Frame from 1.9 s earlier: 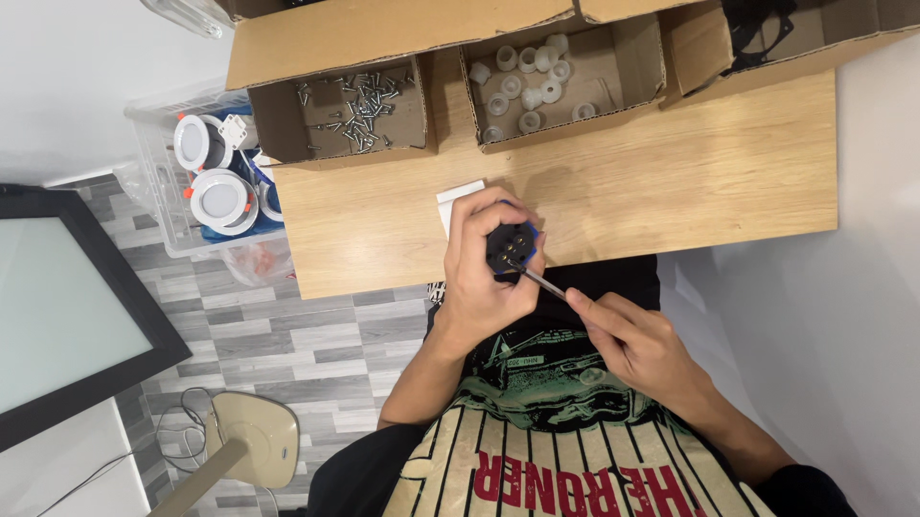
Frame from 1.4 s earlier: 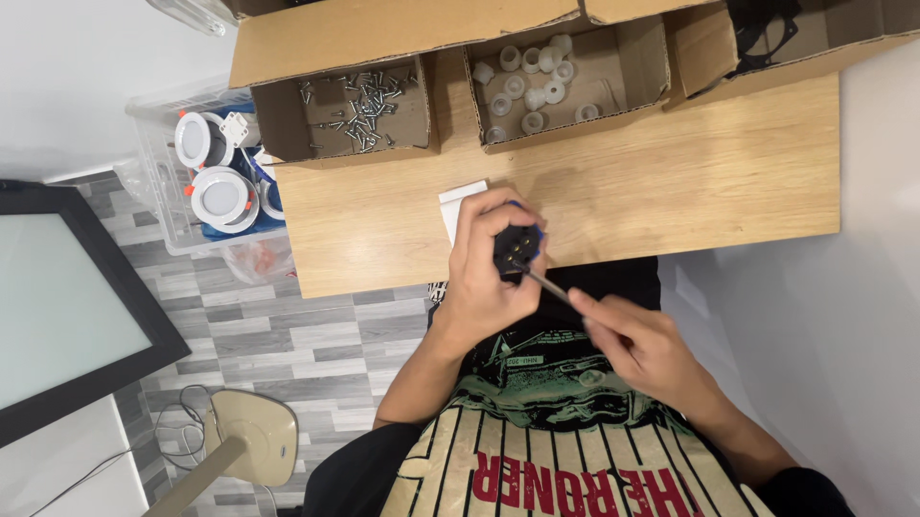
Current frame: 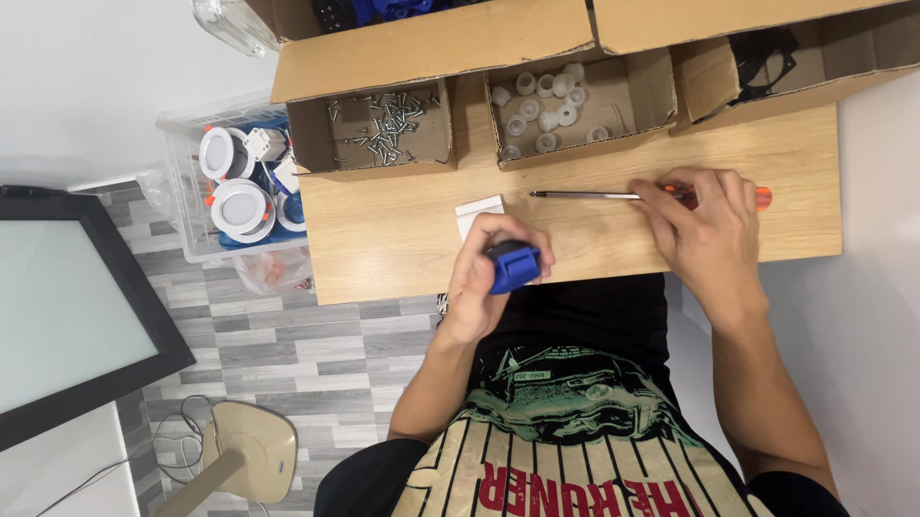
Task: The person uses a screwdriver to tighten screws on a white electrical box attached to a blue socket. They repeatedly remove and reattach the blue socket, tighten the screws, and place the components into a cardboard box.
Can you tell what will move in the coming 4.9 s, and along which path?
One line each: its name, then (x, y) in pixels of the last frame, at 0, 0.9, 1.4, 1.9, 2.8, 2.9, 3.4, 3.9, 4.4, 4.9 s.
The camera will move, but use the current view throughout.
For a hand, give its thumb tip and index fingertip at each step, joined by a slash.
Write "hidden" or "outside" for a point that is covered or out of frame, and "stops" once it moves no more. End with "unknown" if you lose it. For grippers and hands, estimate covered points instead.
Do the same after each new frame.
blue and black socket with flip lid: (513, 267) (550, 251) (565, 248) (553, 256) (567, 270) (557, 271) (552, 275) (544, 269) (550, 254) (558, 247)
left hand: (484, 263)/(523, 241) (494, 213)/(556, 203) (525, 213)/(597, 239) (508, 212)/(569, 216) (517, 227)/(587, 233) (504, 223)/(580, 233) (503, 232)/(574, 239) (503, 231)/(577, 235) (526, 252)/(564, 207) (595, 284)/(558, 206)
right hand: (644, 193)/(635, 186) (555, 288)/(558, 232) (612, 183)/(603, 236) (555, 289)/(561, 248) (581, 314)/(573, 255) (563, 313)/(564, 260) (559, 322)/(561, 269) (548, 299)/(551, 264) (562, 299)/(576, 243) (592, 251)/(590, 218)

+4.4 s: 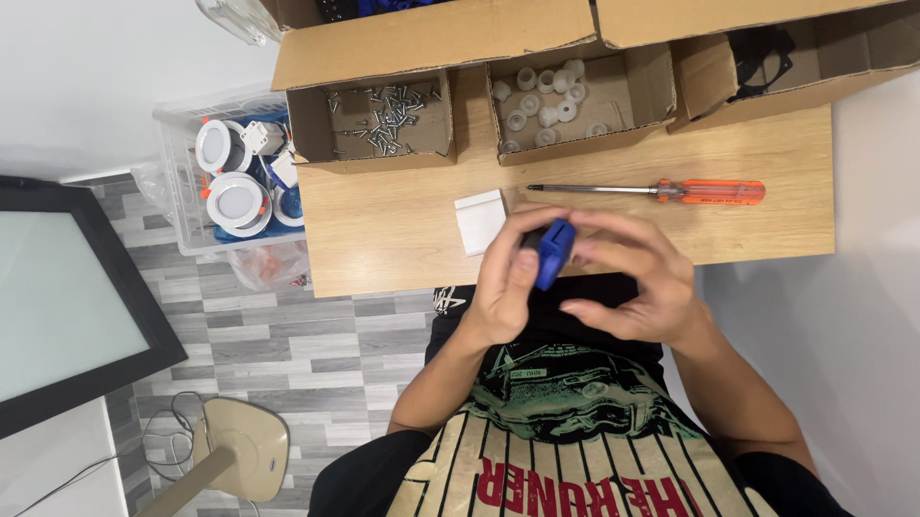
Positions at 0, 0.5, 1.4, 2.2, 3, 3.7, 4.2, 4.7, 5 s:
blue and black socket with flip lid: (551, 251) (558, 244) (563, 237) (563, 225) (574, 227) outside hidden hidden hidden
white plastic electrical box: (480, 221) (480, 221) (480, 221) (480, 221) (480, 221) (480, 221) (480, 221) (480, 221) (505, 221)
left hand: (527, 248)/(564, 205) (594, 281)/(559, 203) (566, 290)/(543, 193) (560, 257)/(543, 194) (580, 262)/(584, 205) outside (420, 183)/(407, 140) (534, 258)/(495, 194) (536, 251)/(505, 192)
right hand: (561, 297)/(576, 240) (592, 249)/(590, 217) (583, 254)/(593, 220) (589, 233)/(599, 208) (615, 232)/(625, 195) (592, 242)/(598, 205) (589, 255)/(589, 233) (585, 248)/(586, 232) (582, 250)/(585, 228)

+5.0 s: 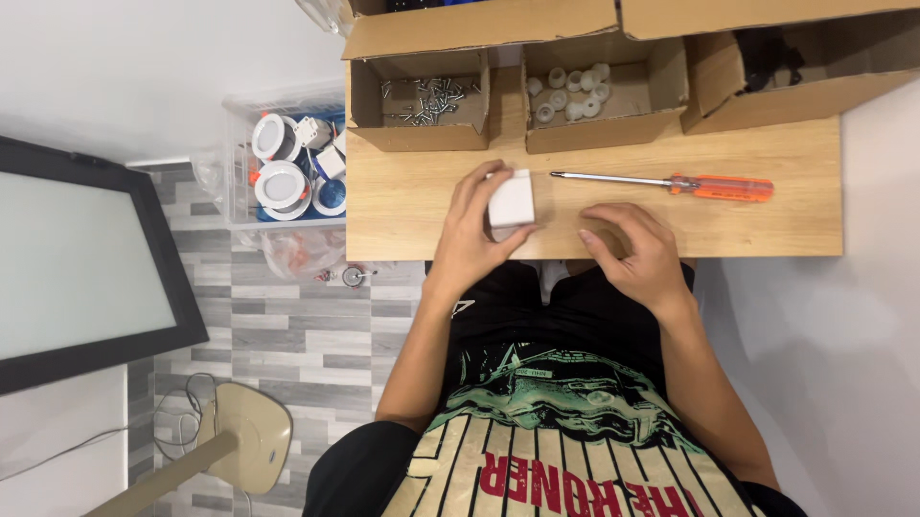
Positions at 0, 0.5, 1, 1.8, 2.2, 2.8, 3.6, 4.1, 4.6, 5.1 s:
white plastic electrical box: (510, 200) (554, 245) (567, 250) (558, 257) (553, 269) (560, 267) (564, 273) (552, 272) (558, 280) (565, 282)
left hand: (537, 229)/(512, 171) (569, 263)/(567, 228) (554, 283)/(533, 207) (525, 271)/(544, 223) (520, 285)/(549, 223) (538, 288)/(550, 215) (546, 310)/(547, 227) (586, 315)/(525, 256) (582, 312)/(540, 273) (590, 292)/(548, 282)
right hand: (579, 231)/(583, 211) (552, 289)/(574, 195) (560, 282)/(571, 224) (553, 290)/(569, 225) (537, 298)/(563, 229) (579, 267)/(542, 218) (602, 280)/(552, 222) (587, 281)/(548, 217) (597, 287)/(558, 225) (589, 279)/(555, 229)

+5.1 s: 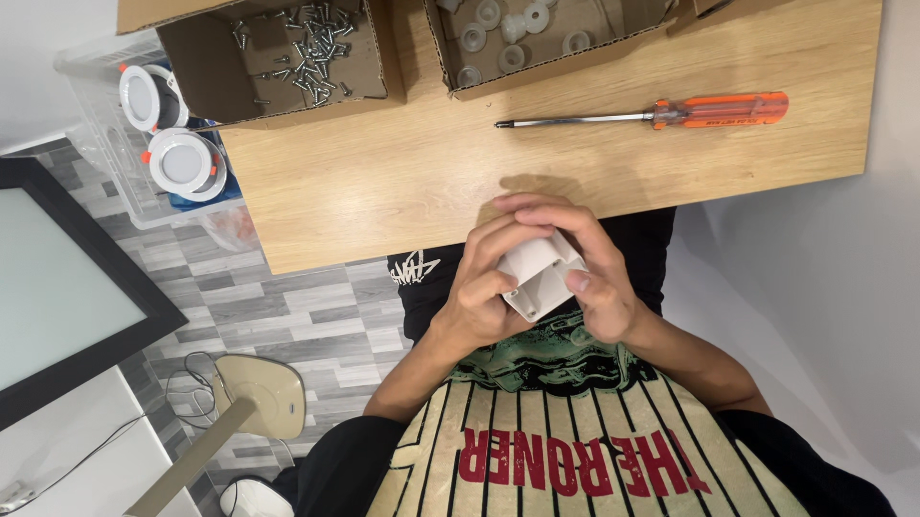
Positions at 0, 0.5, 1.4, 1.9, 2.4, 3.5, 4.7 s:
white plastic electrical box: (540, 274) (543, 279) (544, 285) (544, 284) (540, 284) (520, 248) (515, 210)
left hand: (574, 275)/(519, 281) (568, 278)/(522, 290) (572, 279)/(524, 293) (570, 280)/(524, 293) (566, 280)/(516, 290) (553, 297)/(486, 232) (508, 254)/(474, 213)
right hand: (569, 277)/(521, 208) (561, 273)/(519, 218) (560, 276)/(524, 237) (561, 274)/(523, 235) (562, 270)/(520, 232) (548, 282)/(538, 204) (534, 250)/(542, 141)

